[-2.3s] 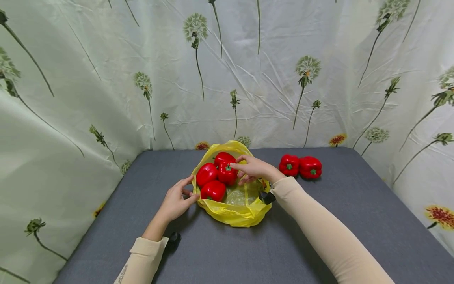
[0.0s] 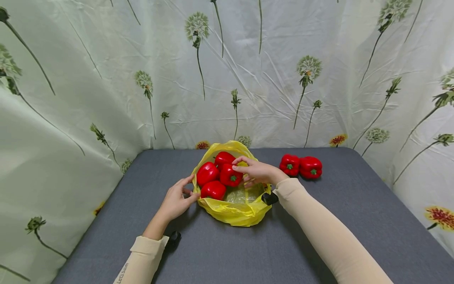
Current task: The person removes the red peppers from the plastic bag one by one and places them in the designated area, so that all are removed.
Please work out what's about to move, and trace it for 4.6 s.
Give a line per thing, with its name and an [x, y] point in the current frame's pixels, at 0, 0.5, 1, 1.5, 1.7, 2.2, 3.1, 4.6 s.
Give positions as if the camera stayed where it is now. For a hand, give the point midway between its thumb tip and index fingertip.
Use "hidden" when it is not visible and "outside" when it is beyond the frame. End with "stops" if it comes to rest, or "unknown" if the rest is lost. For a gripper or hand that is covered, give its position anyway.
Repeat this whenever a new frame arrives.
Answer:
red bell pepper: [231, 175] [231, 176] [231, 177] [231, 176] [232, 175] [237, 171] [267, 161] [313, 155]
right hand: [231, 168] [232, 172] [232, 171] [232, 170] [233, 169] [239, 164] [270, 156] [320, 150]

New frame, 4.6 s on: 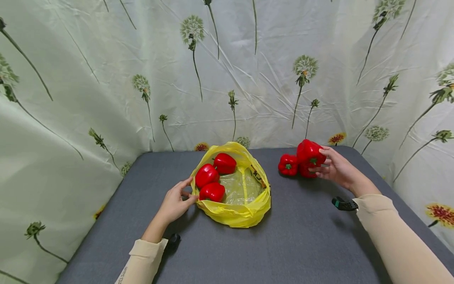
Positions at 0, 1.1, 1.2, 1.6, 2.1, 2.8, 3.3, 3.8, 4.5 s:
red bell pepper: [311, 154] [332, 155] [333, 157] [336, 164] [334, 167] [332, 169] stops
right hand: [317, 149] [339, 152] [340, 153] [342, 160] [340, 162] [339, 163] [340, 164] [338, 166] [337, 167]

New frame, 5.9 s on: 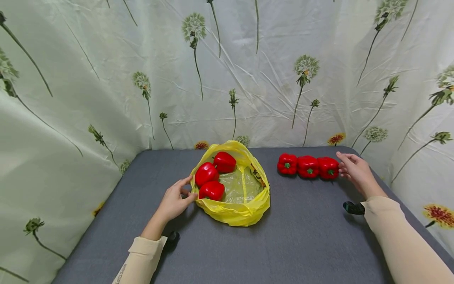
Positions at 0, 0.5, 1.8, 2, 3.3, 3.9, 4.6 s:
right hand: [337, 156] [332, 154] [286, 144] [279, 146] [235, 169] [227, 176] [224, 168]

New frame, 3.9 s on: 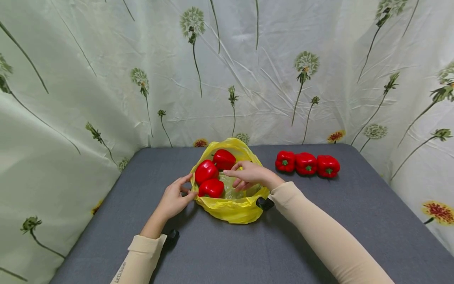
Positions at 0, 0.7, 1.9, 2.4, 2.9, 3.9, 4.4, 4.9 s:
right hand: [226, 174] [224, 166] [217, 180] [214, 185] [212, 183] [217, 183] [215, 188] [212, 189]

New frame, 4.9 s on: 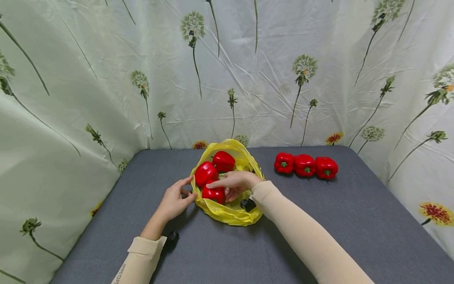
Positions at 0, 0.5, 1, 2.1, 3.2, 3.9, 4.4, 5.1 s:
red bell pepper: [214, 192] [213, 191] [213, 191] [217, 188] [226, 175] [242, 167] [255, 163] [269, 165]
right hand: [211, 190] [213, 191] [214, 188] [218, 185] [227, 169] [244, 160] [256, 157] [270, 158]

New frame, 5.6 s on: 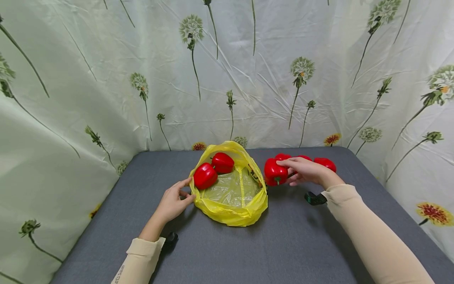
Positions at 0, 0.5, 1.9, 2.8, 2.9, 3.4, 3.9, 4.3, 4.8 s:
red bell pepper: [276, 172] [282, 178] [285, 183] stops
right hand: [278, 165] [284, 172] [290, 176] [291, 177] [291, 177] [292, 173] [293, 166] [284, 156] [264, 148]

